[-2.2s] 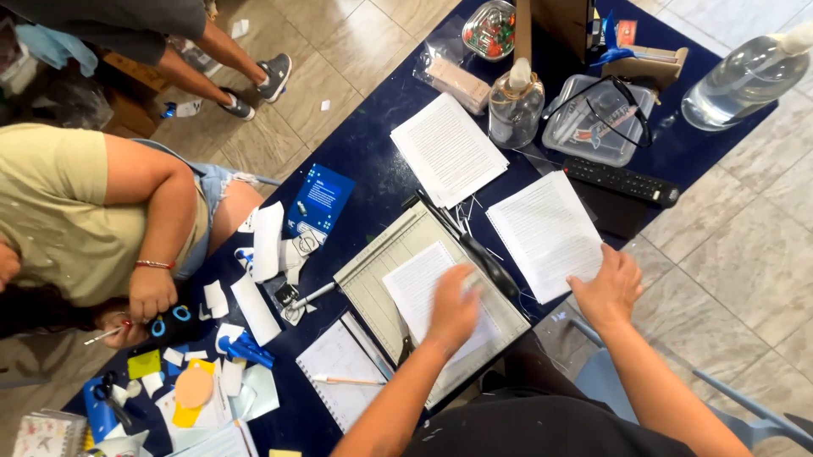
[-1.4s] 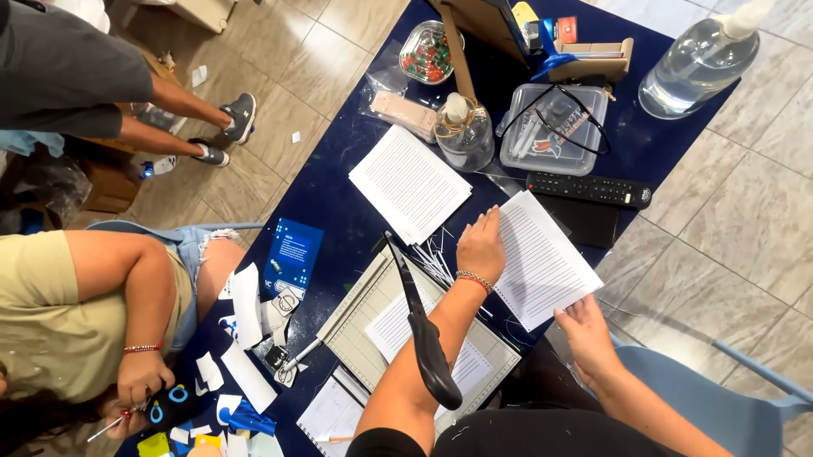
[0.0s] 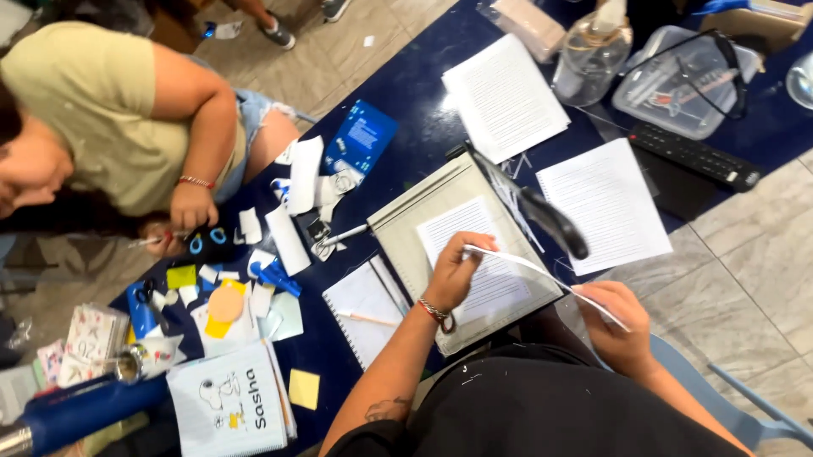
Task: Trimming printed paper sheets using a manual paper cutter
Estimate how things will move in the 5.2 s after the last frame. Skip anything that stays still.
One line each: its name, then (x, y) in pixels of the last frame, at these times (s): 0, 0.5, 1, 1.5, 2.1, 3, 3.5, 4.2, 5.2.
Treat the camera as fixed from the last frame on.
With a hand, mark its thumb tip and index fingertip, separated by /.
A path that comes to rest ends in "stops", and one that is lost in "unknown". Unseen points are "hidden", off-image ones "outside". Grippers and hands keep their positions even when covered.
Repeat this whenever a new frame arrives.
bundle of lined paper sheets: (544, 274) (505, 284) (465, 256) (470, 258) (465, 272) (489, 266) (505, 261) (516, 260) (443, 280)
left hand: (484, 249)/(489, 249) (459, 264)/(464, 262) (430, 224)/(421, 205) (442, 229)/(439, 218) (409, 248)/(421, 246) (443, 252)/(434, 241) (458, 261)/(455, 247) (465, 254)/(469, 247) (408, 305)/(406, 288)
right hand: (573, 300)/(575, 293) (531, 303)/(524, 297) (493, 290)/(474, 274) (493, 297)/(473, 279) (497, 305)/(479, 290) (513, 321)/(496, 283) (543, 272)/(530, 267) (543, 271)/(546, 263) (460, 325)/(466, 298)

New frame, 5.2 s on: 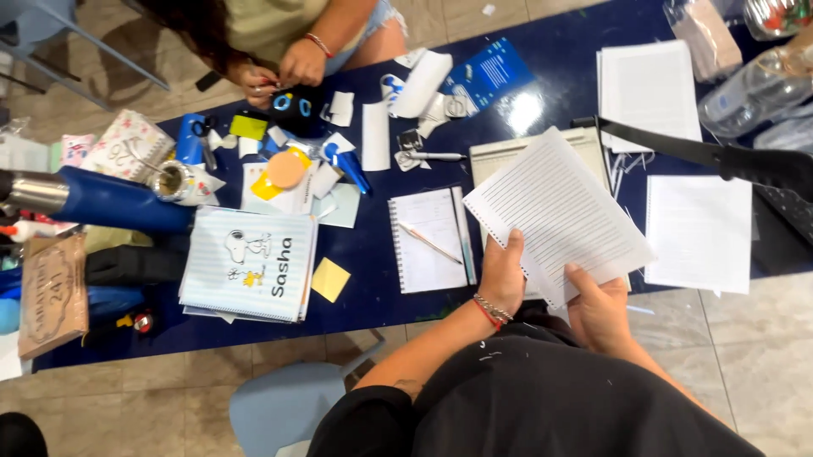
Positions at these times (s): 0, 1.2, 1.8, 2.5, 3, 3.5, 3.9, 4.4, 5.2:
bundle of lined paper sheets: (556, 216) (575, 240) (607, 239) (578, 214) (570, 212) (569, 202) stops
left hand: (507, 227)/(508, 213) (510, 233)/(526, 233) (556, 223)/(571, 216) (523, 224)/(533, 224) (531, 216)/(536, 221) (591, 196)/(587, 166) (598, 228)/(598, 163) (597, 229)/(597, 164) (591, 231)/(597, 161)
right hand: (564, 259)/(579, 238) (626, 280)/(657, 243) (616, 242)/(618, 241) (604, 238)/(611, 217) (610, 225)/(618, 208) stops

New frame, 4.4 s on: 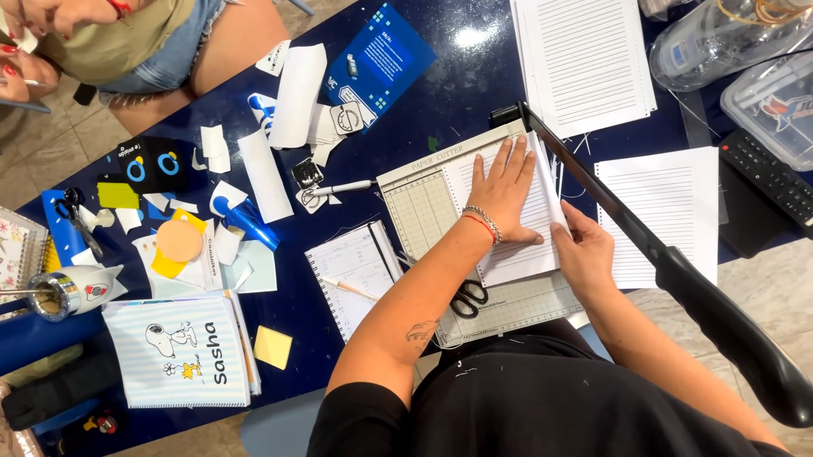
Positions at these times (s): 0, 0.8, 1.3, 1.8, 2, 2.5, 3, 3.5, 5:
black paper cutter blade arm: (666, 261) (666, 261) (666, 261) (666, 261) (666, 261) (666, 261) (666, 261) (666, 261) (655, 211)
right hand: (553, 228)/(562, 202) (555, 230)/(567, 205) (600, 177)/(582, 187) (595, 246)/(587, 234) (576, 250)/(572, 237) (572, 251)/(569, 240) (575, 239)/(577, 225) (546, 174)/(551, 159) (707, 279)/(737, 294)

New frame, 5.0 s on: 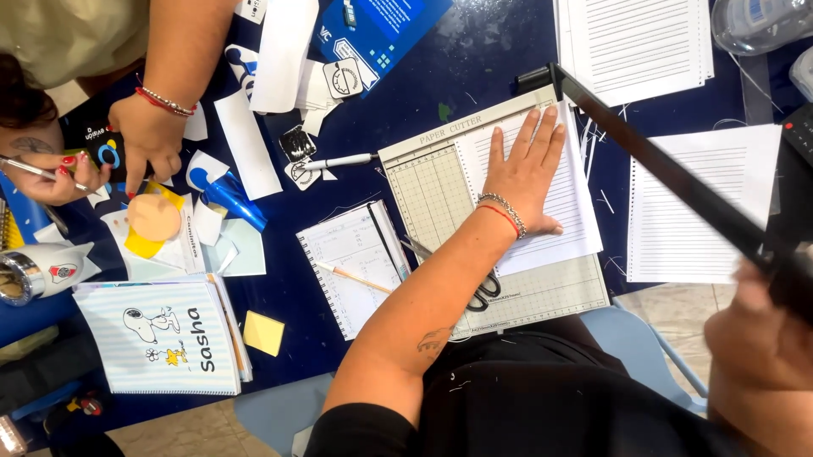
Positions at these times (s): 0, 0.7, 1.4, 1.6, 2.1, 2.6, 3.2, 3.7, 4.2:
black paper cutter blade arm: (718, 213) (617, 30) (621, 25) stops
right hand: (751, 283)/(786, 303) (746, 69)/(731, 41) (571, 159)/(574, 154) (569, 130)/(570, 131) (566, 111)/(569, 120) (564, 107)/(566, 117) (568, 109)/(568, 117) (564, 119)/(564, 119) (564, 117)/(561, 120)

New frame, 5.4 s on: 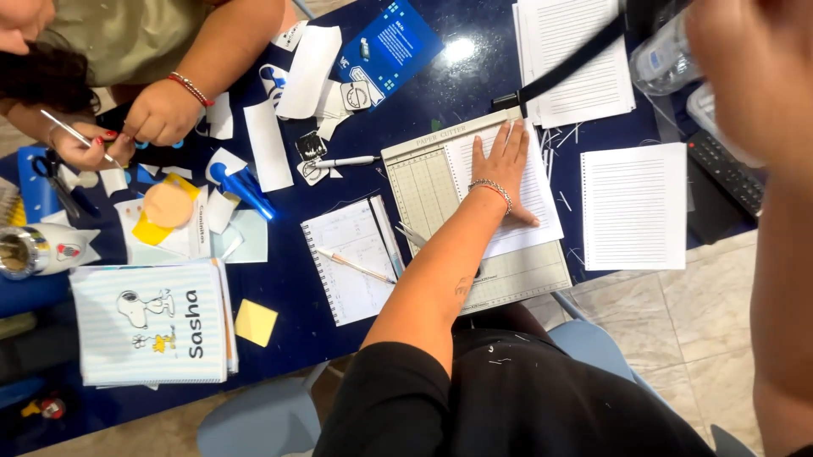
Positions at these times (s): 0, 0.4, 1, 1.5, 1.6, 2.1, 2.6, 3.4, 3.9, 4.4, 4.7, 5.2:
black paper cutter blade arm: (607, 38) (605, 236) (591, 233) (590, 222) (593, 223) (579, 213) (590, 205) (569, 215) (568, 220) stops
right hand: outside/(747, 60) (672, 310)/(673, 280) (639, 330)/(637, 286) (636, 320)/(638, 284) (634, 319)/(638, 285) (606, 327)/(617, 282) (630, 304)/(637, 259) (602, 331)/(609, 293) (596, 328)/(604, 296) (591, 325)/(601, 296) (589, 327)/(600, 295) (590, 317)/(605, 282)

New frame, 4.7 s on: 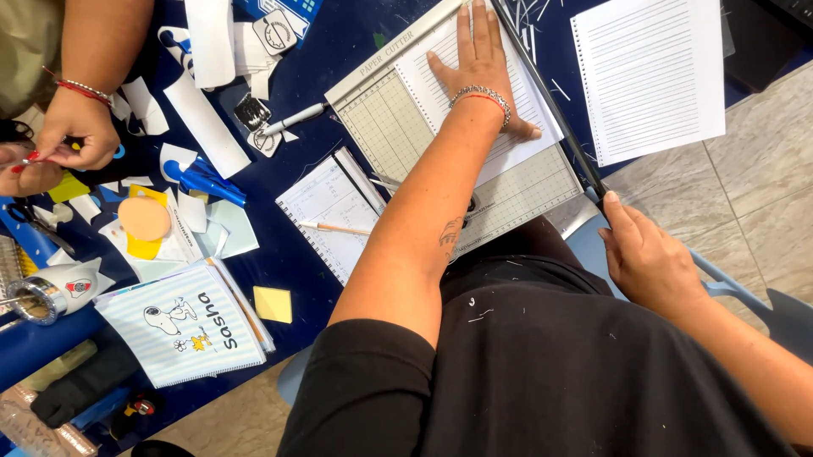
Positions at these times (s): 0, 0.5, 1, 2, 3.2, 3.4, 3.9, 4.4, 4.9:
black paper cutter blade arm: (559, 121) (565, 125) (566, 126) (566, 133) (557, 130) (551, 119) (571, 123) (651, 74) (645, 101)
left hand: (544, 143)/(489, 15) (544, 145)/(489, 19) (542, 144)/(491, 24) (543, 143)/(491, 30) (540, 146)/(485, 18) (539, 148)/(488, 17) (537, 150)/(488, 25) (535, 148)/(487, 19) (531, 130)/(488, 17)
right hand: (605, 234)/(613, 196) (605, 224)/(619, 179) (591, 212)/(613, 206) (589, 211)/(611, 208) (585, 207)/(599, 195) (584, 210)/(598, 190) (624, 236)/(638, 188) (672, 148)/(744, 51) (537, 122)/(540, 91)

